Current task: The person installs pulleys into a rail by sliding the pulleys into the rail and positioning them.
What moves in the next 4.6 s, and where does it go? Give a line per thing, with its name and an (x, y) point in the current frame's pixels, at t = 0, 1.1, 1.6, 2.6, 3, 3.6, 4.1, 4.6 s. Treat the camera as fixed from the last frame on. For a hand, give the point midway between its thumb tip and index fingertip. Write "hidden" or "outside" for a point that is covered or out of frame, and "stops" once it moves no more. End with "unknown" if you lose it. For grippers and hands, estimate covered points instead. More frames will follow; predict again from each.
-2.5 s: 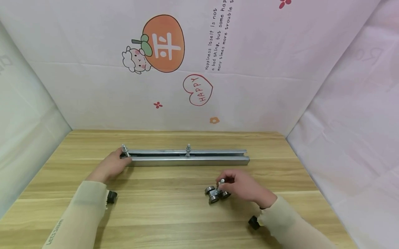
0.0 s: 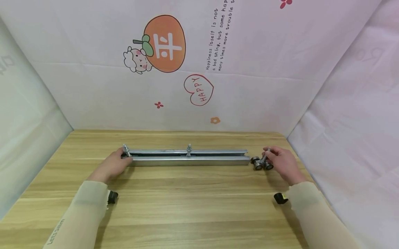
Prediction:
four-wheel metal pulley with bolt: (262, 163) (255, 158) (250, 157) (240, 155) stops
right hand: (269, 150) (263, 147) (255, 147) (245, 147) stops

